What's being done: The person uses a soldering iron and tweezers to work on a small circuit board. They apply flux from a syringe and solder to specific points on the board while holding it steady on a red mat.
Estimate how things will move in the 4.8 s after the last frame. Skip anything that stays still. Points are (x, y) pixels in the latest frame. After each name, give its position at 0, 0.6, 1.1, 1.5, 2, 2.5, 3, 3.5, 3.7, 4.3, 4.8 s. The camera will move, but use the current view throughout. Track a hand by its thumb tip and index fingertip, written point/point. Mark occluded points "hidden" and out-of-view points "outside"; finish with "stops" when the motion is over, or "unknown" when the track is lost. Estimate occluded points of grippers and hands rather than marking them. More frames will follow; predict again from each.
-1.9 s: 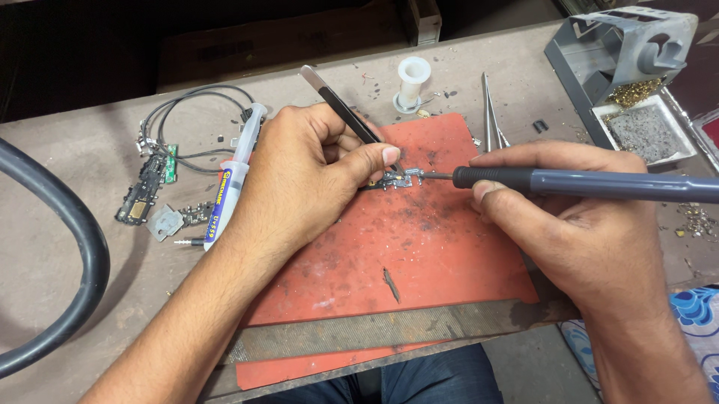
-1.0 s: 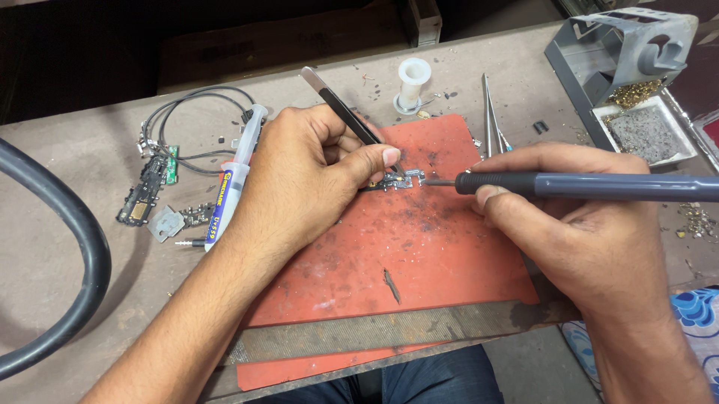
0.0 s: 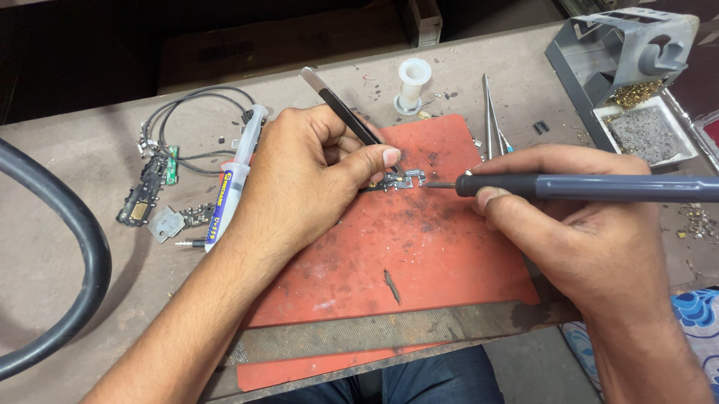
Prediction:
blue-grey soldering iron with black grip: (567, 186) (570, 184) (572, 182) (572, 183) (572, 183) (579, 183) (625, 173) (624, 175) (623, 175) stops
black tweezers with silver ends: (351, 119) (351, 119) (342, 108) (316, 106) (373, 124) (382, 122) (350, 91) (320, 115) (308, 118) (346, 128) (376, 135)
small dark circuit board with gold pads: (389, 181) (389, 181) (384, 180) (384, 180) (393, 182) (404, 178) (403, 169) (401, 160) (404, 170) (408, 179) (419, 181)
left hand: (392, 154)/(373, 162) (393, 154)/(373, 163) (386, 143)/(375, 147) (357, 139)/(343, 154) (408, 163)/(379, 158) (419, 153)/(388, 159) (409, 113)/(398, 117) (369, 132)/(359, 143) (356, 133)/(340, 155) (385, 166)/(374, 162) (410, 175)/(406, 159)
right hand: (489, 193)/(481, 174) (492, 190)/(484, 171) (493, 186)/(486, 167) (493, 188)/(485, 170) (491, 187)/(486, 169) (499, 184)/(493, 163) (538, 157)/(531, 136) (536, 161)/(529, 140) stops

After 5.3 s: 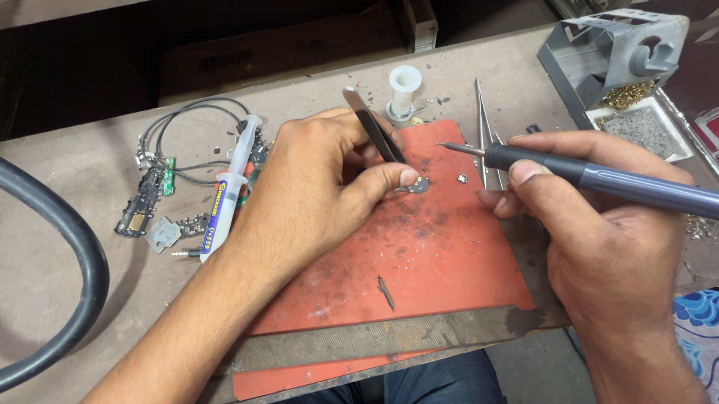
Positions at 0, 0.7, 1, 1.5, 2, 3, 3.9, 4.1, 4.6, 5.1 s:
blue-grey soldering iron with black grip: (611, 182) (611, 183) (610, 183) (608, 183) (612, 184) (608, 184) (604, 184) (602, 185) (598, 185) (594, 187)
black tweezers with silver ends: (377, 134) (383, 130) (372, 126) (356, 116) (365, 158) stops
flux syringe with blue and yellow label: (228, 191) (228, 191) (228, 191) hidden hidden (227, 92) (289, 108) (283, 103) (330, 84) (343, 97)
left hand: (414, 177)/(386, 169) (420, 167)/(390, 166) (408, 159)/(391, 145) (348, 141)/(339, 124) (344, 138)/(338, 127) (238, 93)/(211, 80) (306, 115)/outside (302, 126)/outside (350, 112)/outside (360, 122)/(241, 1)
right hand: (524, 168)/(517, 147) (524, 170)/(516, 146) (523, 170)/(515, 147) (524, 173)/(516, 149) (522, 172)/(514, 148) (522, 173)/(513, 150) (521, 174)/(514, 151) (522, 173)/(513, 151) (515, 174)/(508, 152) (513, 178)/(506, 153)

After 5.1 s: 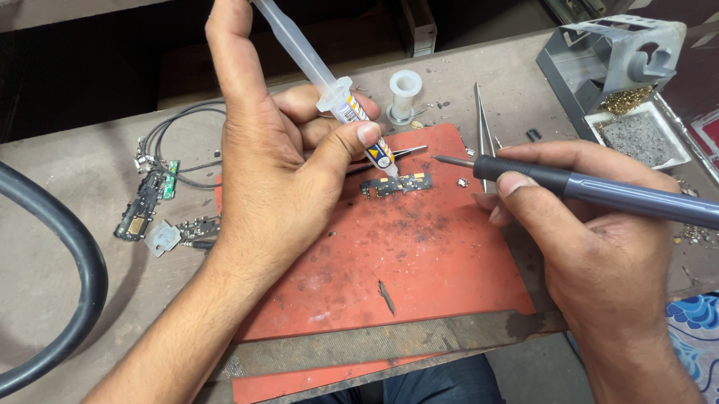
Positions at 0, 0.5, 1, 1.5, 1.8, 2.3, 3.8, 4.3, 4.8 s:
blue-grey soldering iron with black grip: (594, 190) (593, 190) (595, 190) (567, 196) stops
flux syringe with blue and yellow label: (340, 101) (344, 102) (346, 103) (343, 104) (342, 105) (337, 105) (331, 112) (320, 108) (322, 110)
left hand: (358, 126)/(238, 5) (366, 123)/outside (367, 125)/outside (366, 123)/outside (363, 127)/(258, 0) (360, 131)/(253, 11) (353, 130)/outside (341, 129)/outside (341, 131)/outside
right hand: (512, 181)/(505, 156) (512, 180)/(505, 157) (511, 178)/(503, 156) (485, 196)/(481, 177) stops

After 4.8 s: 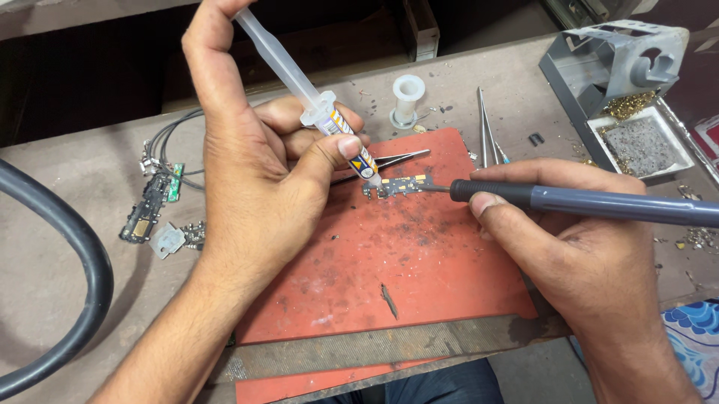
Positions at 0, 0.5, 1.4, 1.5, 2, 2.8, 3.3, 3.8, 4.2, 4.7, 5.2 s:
flux syringe with blue and yellow label: (322, 113) (296, 106) (306, 113) (305, 113) (304, 111) (314, 110) (309, 105) (318, 114) (316, 114) (287, 111) (248, 159)
left hand: (341, 135)/outside (317, 127)/(175, 7) (323, 132)/outside (322, 135)/(206, 1) (322, 136)/(196, 1) (331, 135)/(219, 3) (328, 133)/(206, 6) (332, 137)/outside (329, 137)/outside (294, 152)/(275, 54) (244, 182)/(234, 135)

